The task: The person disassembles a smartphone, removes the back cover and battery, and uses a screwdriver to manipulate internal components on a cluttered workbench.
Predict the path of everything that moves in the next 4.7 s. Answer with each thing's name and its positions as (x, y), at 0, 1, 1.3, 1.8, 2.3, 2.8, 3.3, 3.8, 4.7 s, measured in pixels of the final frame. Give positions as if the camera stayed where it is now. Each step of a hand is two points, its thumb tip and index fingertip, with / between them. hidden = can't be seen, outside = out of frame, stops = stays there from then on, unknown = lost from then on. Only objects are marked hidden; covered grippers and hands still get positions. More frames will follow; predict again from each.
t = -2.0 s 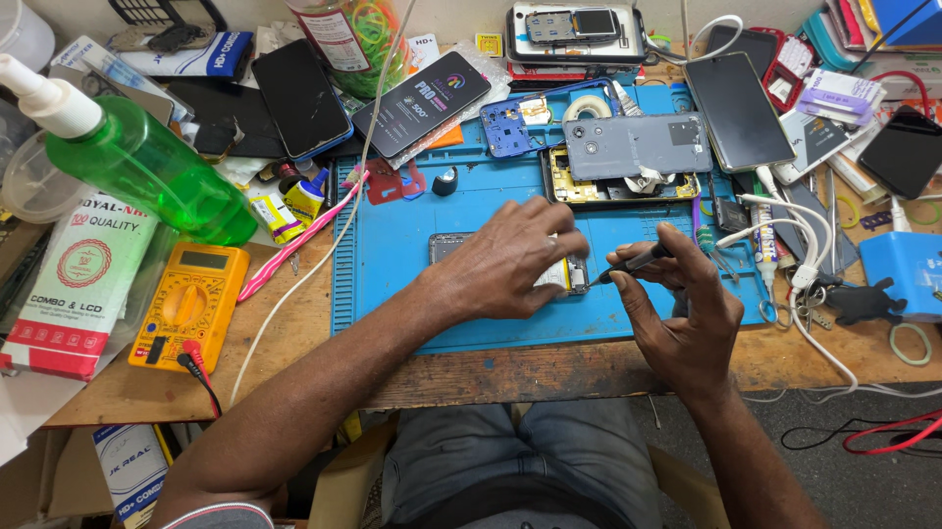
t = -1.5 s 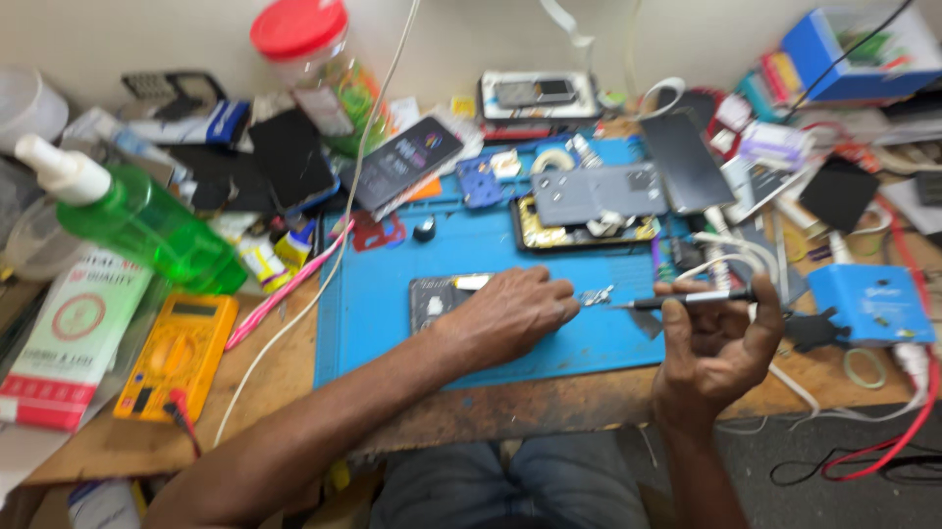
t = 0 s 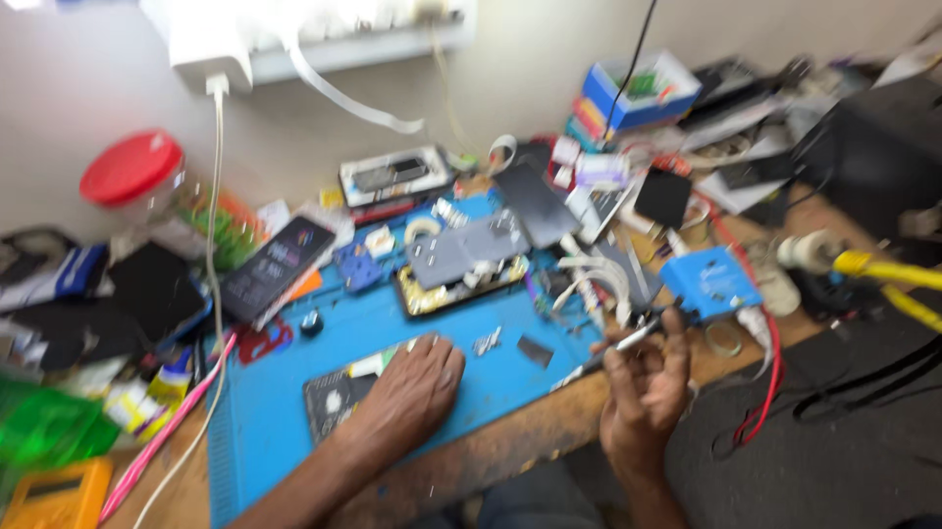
black and silver precision screwdriver: (618, 345) (614, 349) (604, 353) (606, 348) (602, 348) (599, 350) (597, 348) (593, 351) (566, 335)
left hand: (445, 379)/(447, 371) (438, 371)/(439, 365) (434, 376)/(437, 373) (440, 378)/(446, 368) (433, 391)/(436, 380) (429, 383)/(438, 371) (434, 372)/(433, 364) (432, 374)/(438, 370) (420, 376)/(431, 372)
right hand: (612, 354)/(668, 308) (607, 357)/(661, 316) (598, 355)/(653, 319) (598, 353)/(650, 312) (597, 356)/(645, 312) (595, 358)/(644, 321) (591, 361)/(640, 320) (588, 353)/(639, 314) (555, 344)/(604, 299)

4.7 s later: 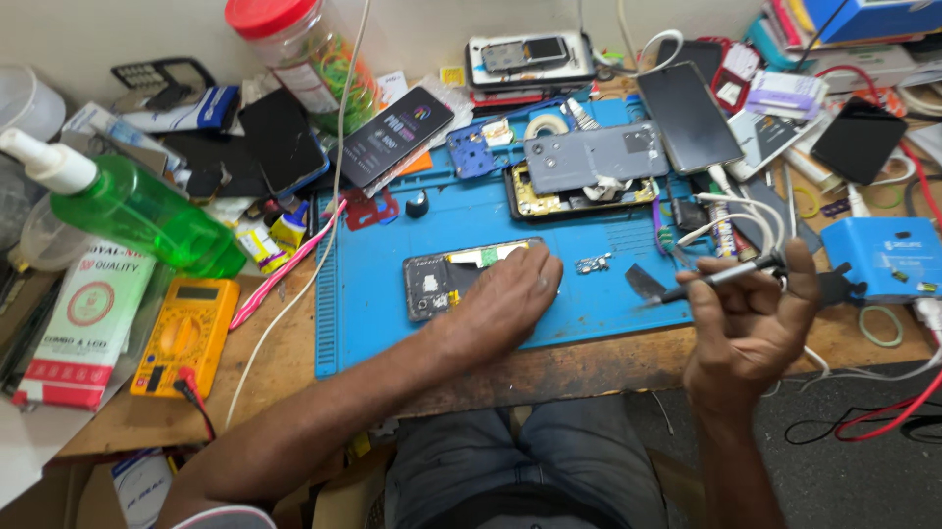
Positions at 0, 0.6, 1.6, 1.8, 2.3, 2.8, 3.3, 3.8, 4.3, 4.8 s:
black and silver precision screwdriver: (714, 279) (629, 263) (627, 269) (622, 266) (634, 256) (625, 258) (587, 256) (580, 262) (567, 262) (561, 265)
left hand: (527, 285)/(539, 283) (458, 209)/(461, 206) (459, 213)/(471, 215) (494, 231)/(495, 231) (509, 242)/(492, 231) (447, 340)/(429, 258) (514, 310)/(527, 270) (542, 281)/(555, 251) (569, 282)/(579, 223) (566, 287)/(579, 219)
right hand: (696, 287)/(784, 248) (618, 273)/(681, 226) (610, 274)/(664, 220) (608, 275)/(663, 228) (619, 271)/(679, 233) (608, 260)/(662, 217) (578, 265)/(613, 222) (566, 272)/(598, 232) (558, 277)/(575, 230) (562, 266)/(563, 219)

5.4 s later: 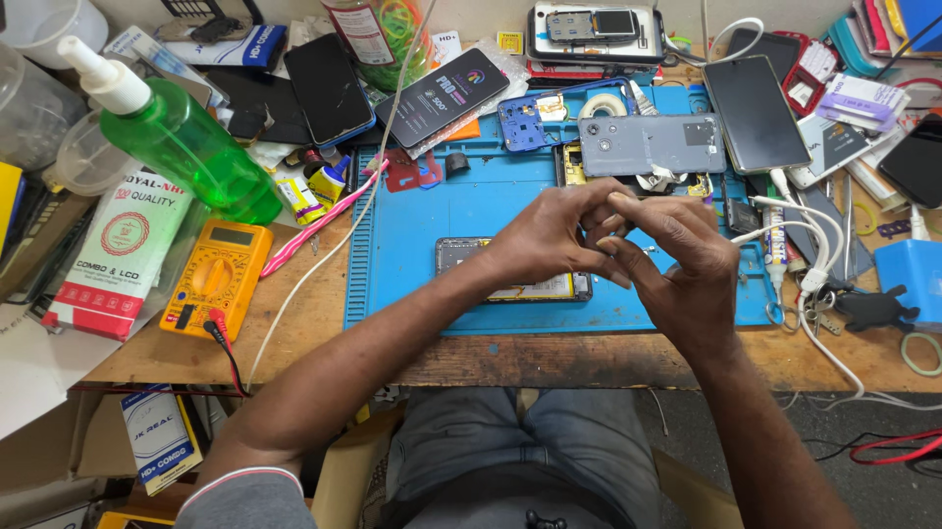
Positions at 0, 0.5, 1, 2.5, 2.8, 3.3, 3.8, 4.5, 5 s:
black and silver precision screwdriver: (618, 235) (618, 229) (614, 244) (717, 269) (673, 253) (627, 232) (605, 225) stops
left hand: (612, 271)/(625, 207) (620, 261)/(642, 200) (577, 260)/(579, 256) (572, 279)/(578, 269) (580, 282)/(581, 234) (576, 311)/(574, 234) (582, 255)/(606, 184) (605, 242)/(632, 182) (604, 248)/(611, 176)
right hand: (603, 242)/(616, 191) (601, 246)/(617, 188) (608, 252)/(626, 193) (696, 279)/(791, 232) (658, 261)/(731, 210) (615, 242)/(657, 187) (594, 246)/(612, 182) (602, 231)/(614, 180) (605, 226)/(619, 171)

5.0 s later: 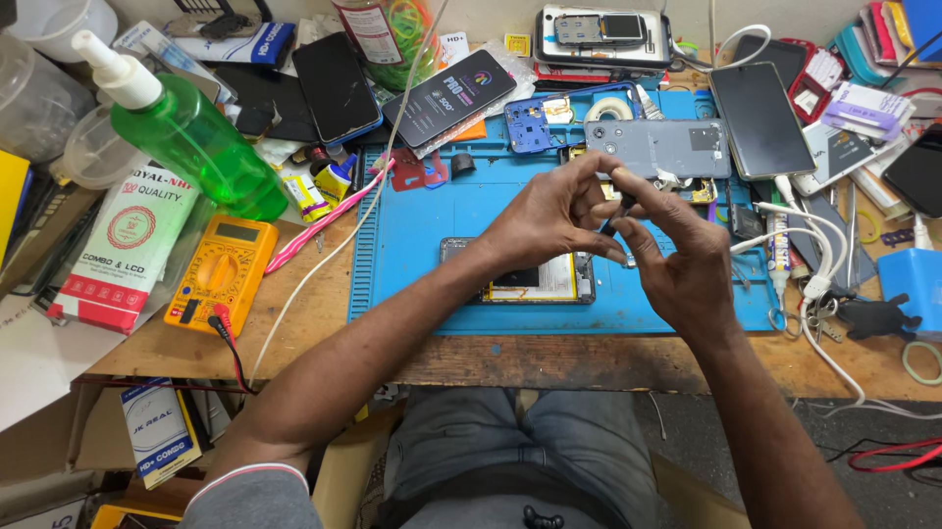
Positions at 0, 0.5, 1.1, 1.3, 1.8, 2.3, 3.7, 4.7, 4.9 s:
left hand: (607, 249)/(616, 178) (620, 249)/(641, 179) (612, 262)/(622, 201) (585, 245)/(613, 211) (574, 265)/(573, 240) (579, 240)/(609, 183) (597, 244)/(609, 174) (595, 224)/(615, 191) (595, 226)/(609, 201)
right hand: (609, 228)/(624, 173) (604, 231)/(621, 176) (607, 239)/(633, 177) (618, 240)/(647, 180) (612, 232)/(640, 172) (596, 225)/(612, 169) (604, 215)/(624, 162) (607, 219)/(639, 160) (605, 219)/(635, 159)

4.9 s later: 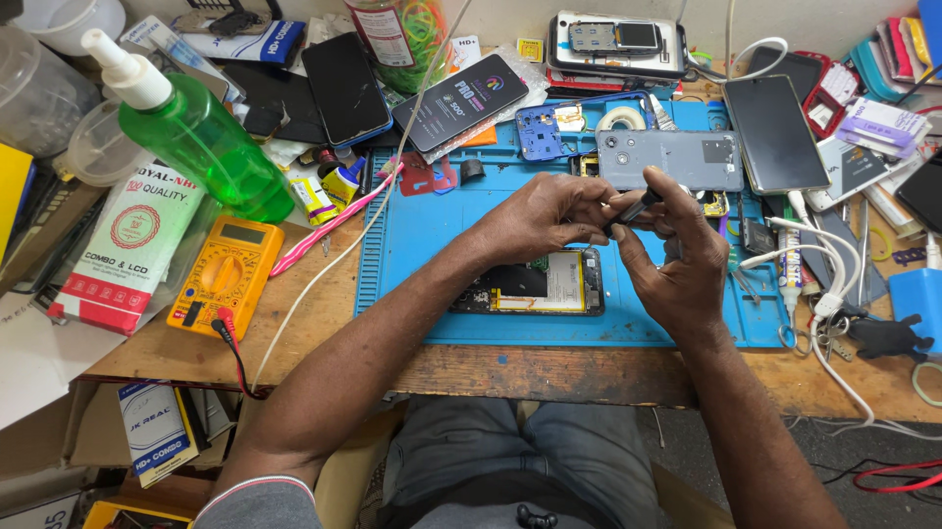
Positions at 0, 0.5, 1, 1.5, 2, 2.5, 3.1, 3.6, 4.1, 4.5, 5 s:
black and silver precision screwdriver: (630, 215) (627, 214) (621, 216) (616, 206) (613, 204) (619, 215) (617, 214) (620, 209) (635, 206) (626, 213) (624, 216)
left hand: (603, 234)/(618, 209) (600, 233)/(624, 206) (606, 232)/(630, 198) (615, 234)/(618, 165) (615, 251)/(628, 169) (579, 242)/(589, 222) (579, 194)/(566, 198) (605, 229)/(628, 183) (610, 246)/(626, 192) (601, 242)/(622, 212) (602, 243)/(619, 216)
right hand: (614, 228)/(649, 169) (606, 225)/(646, 174) (594, 226)/(633, 176) (602, 217)/(625, 163) (604, 217)/(620, 166) (609, 217)/(629, 165) (600, 224)/(626, 165) (605, 228)/(635, 168) (621, 223)/(657, 165) (616, 229)/(645, 169) (608, 231)/(641, 178)

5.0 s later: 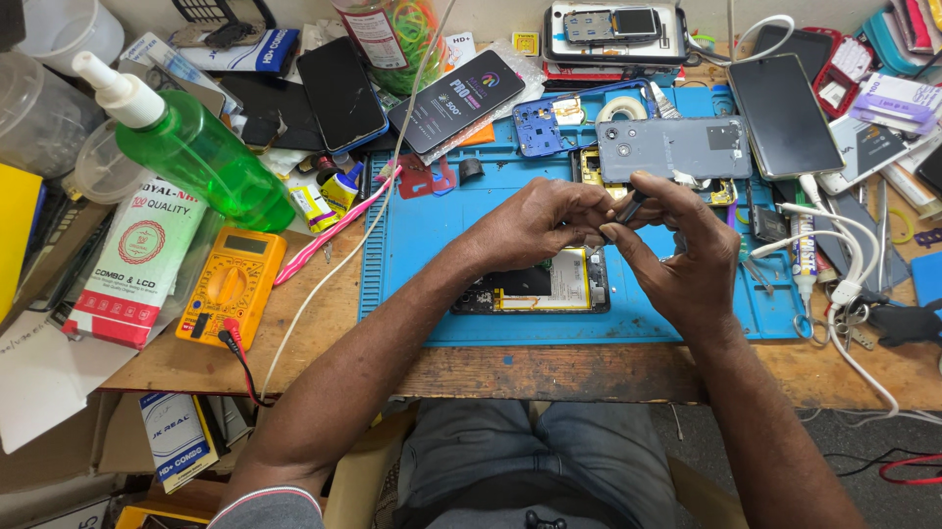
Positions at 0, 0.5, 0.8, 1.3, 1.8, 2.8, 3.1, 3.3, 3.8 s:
black and silver precision screwdriver: (623, 215) (620, 215) (613, 216) (615, 217) (615, 218) (640, 214) (643, 227) (639, 231) (624, 245)
left hand: (602, 242)/(619, 214) (608, 246)/(625, 191) (612, 249)/(631, 182) (605, 255)/(615, 177) (611, 256)/(634, 179) (619, 262)/(636, 193) (620, 267)/(638, 217) (617, 270)/(634, 224) (612, 269)/(636, 218)
right hand: (607, 230)/(638, 175) (596, 241)/(627, 184) (598, 230)/(621, 173) (604, 231)/(626, 175) (599, 241)/(626, 173) (620, 238)/(670, 159) (623, 247)/(666, 175) (619, 250)/(655, 181) (603, 258)/(636, 206)

